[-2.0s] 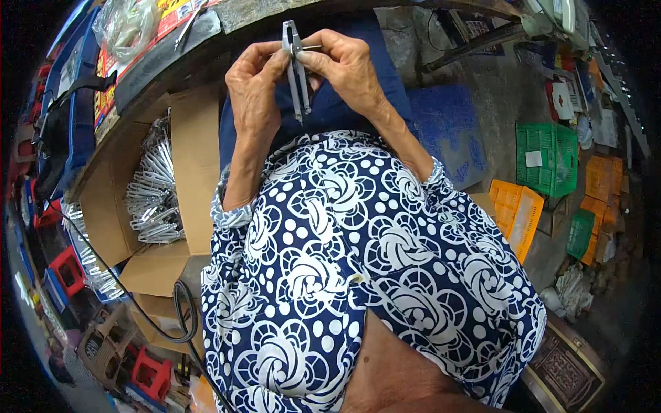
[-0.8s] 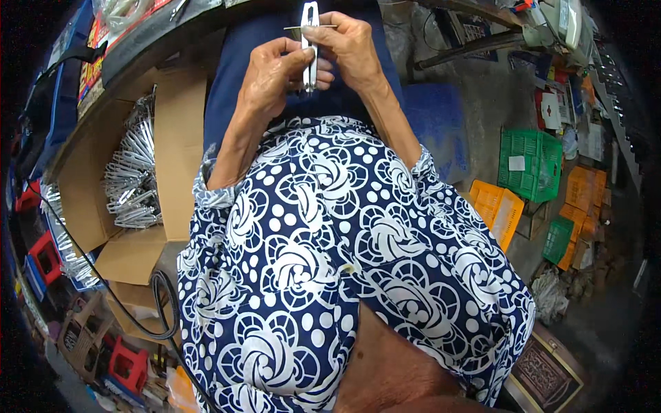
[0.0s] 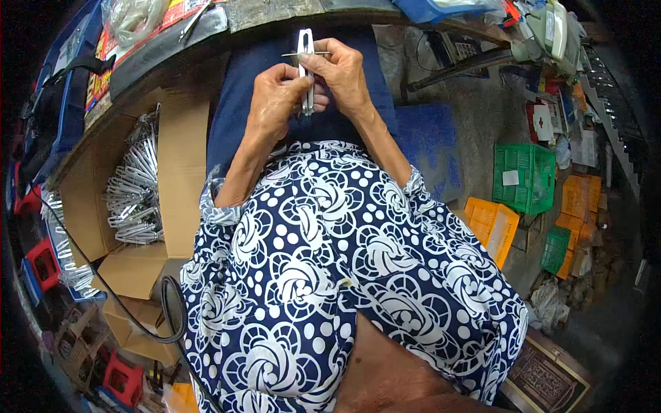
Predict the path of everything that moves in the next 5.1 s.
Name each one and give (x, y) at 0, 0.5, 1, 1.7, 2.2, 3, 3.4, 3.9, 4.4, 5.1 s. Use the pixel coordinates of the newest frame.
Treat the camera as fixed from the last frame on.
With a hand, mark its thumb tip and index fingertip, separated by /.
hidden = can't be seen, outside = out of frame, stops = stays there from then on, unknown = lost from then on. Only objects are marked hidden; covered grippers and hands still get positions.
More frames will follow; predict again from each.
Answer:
slotted silver metal assembly with cross pin: (306, 71) (310, 69) (311, 71) (299, 73) (303, 79) (308, 80) (311, 80) (312, 84) stops
left hand: (310, 78)/(311, 79) (315, 78)/(315, 75) (315, 80)/(316, 76) (301, 81)/(302, 77) (305, 88)/(306, 85) (312, 85)/(314, 83) (314, 89)/(315, 85) (312, 96)/(313, 91) (308, 94)/(309, 89) (308, 96)/(307, 92)
right hand: (305, 57)/(306, 56) (308, 52)/(310, 54) (310, 53)/(311, 57) (299, 58)/(300, 58) (302, 53)/(304, 68) (312, 52)/(311, 71) (316, 54)/(315, 73) (316, 65)/(316, 73) (309, 66)/(309, 72) (311, 64)/(309, 81)

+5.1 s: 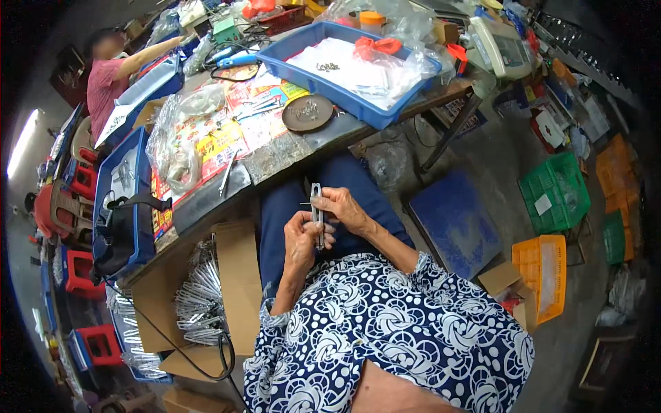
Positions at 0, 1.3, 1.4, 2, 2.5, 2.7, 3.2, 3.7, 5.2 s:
left hand: (321, 223)/(320, 219) (324, 223)/(325, 219) (324, 222)/(325, 219) (325, 220)/(326, 221) (323, 227)/(325, 227) (323, 227)/(324, 228) (321, 228)/(322, 230) (318, 230)/(320, 231) (312, 237)/(316, 236)
right hand: (316, 199)/(319, 211) (325, 196)/(333, 209) (324, 195)/(332, 208) (326, 191)/(330, 197) (325, 194)/(331, 206) (324, 196)/(329, 206) (325, 194)/(329, 204) (318, 201)/(325, 204) (319, 230)/(316, 224)

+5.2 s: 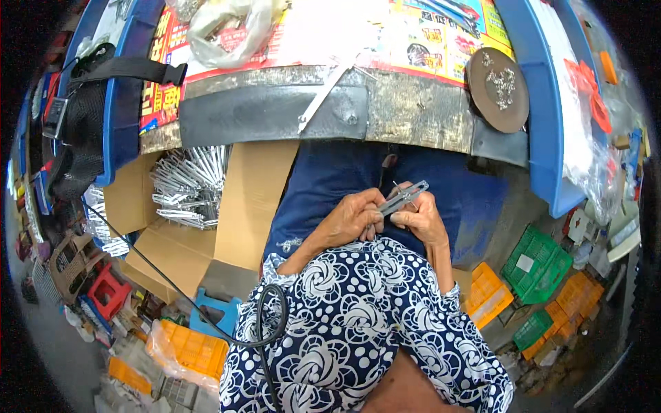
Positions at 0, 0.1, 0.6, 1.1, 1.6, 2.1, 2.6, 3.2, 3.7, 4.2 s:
slotted silver metal assembly with cross pin: (396, 202) (397, 200) (367, 192) (241, 194) (204, 220) hidden hidden hidden hidden hidden
left hand: (379, 214)/(384, 213) (379, 212)/(384, 212) (352, 211)/(359, 207) (250, 213)/(251, 207) (192, 216)/(194, 214) (179, 202)/(180, 201) (181, 199)/(185, 201) (179, 207)/(180, 208) (203, 203)/(204, 208) (281, 323)/(301, 317)
right hand: (393, 216)/(392, 199) (389, 214)/(388, 196) (370, 197)/(371, 194) (368, 196)/(372, 193) (373, 194)/(378, 192) (378, 191)/(381, 189) (379, 191)/(384, 189) (376, 190)/(381, 188) (378, 213)/(379, 215) (384, 308)/(382, 300)

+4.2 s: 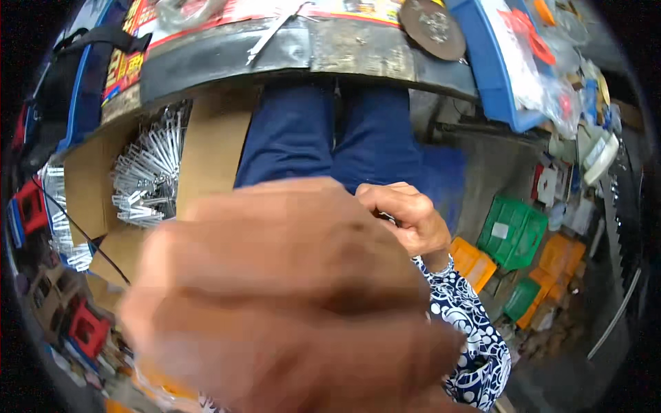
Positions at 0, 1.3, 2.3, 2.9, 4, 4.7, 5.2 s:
left hand: (224, 217)/(248, 202) (230, 367)/(246, 362) outside outside outside outside outside
right hand: (359, 235)/(354, 224) outside unknown

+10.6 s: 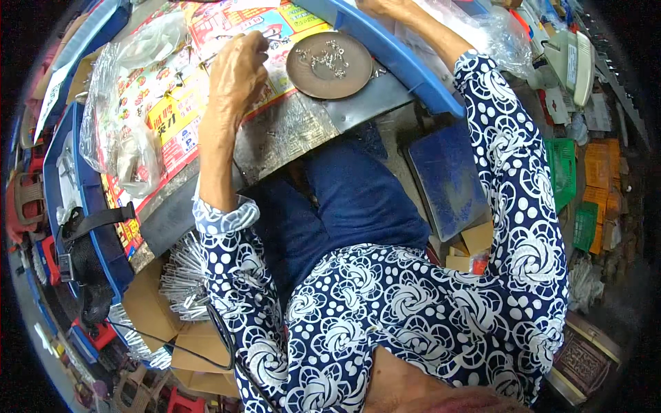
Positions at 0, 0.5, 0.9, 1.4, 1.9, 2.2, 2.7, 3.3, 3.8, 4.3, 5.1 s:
small metal screw: hidden hidden hidden (377, 178) hidden hidden hidden hidden (358, 171) (342, 148) (323, 152)
tiny metal washer: hidden hidden hidden hidden hidden hidden hidden hidden (340, 81) (335, 145) (317, 154)
left hand: (257, 60)/(261, 49) (324, 65)/(334, 55) (299, 82)/(313, 54) (295, 87)/(306, 62) (306, 78)/(308, 58) (306, 85)/(313, 68) (320, 81)/(326, 67) (327, 79)/(334, 66) (339, 90)/(337, 81) (329, 148)/(329, 137) (316, 160)/(316, 148)
right hand: outside outside (435, 9)/(432, 10) (384, 176)/(384, 173) (343, 219)/(343, 216) (341, 223)/(339, 222) (340, 222)/(338, 220) (340, 220)/(337, 217) (364, 174)/(359, 168) (352, 152)/(348, 131) (327, 155)/(328, 145)

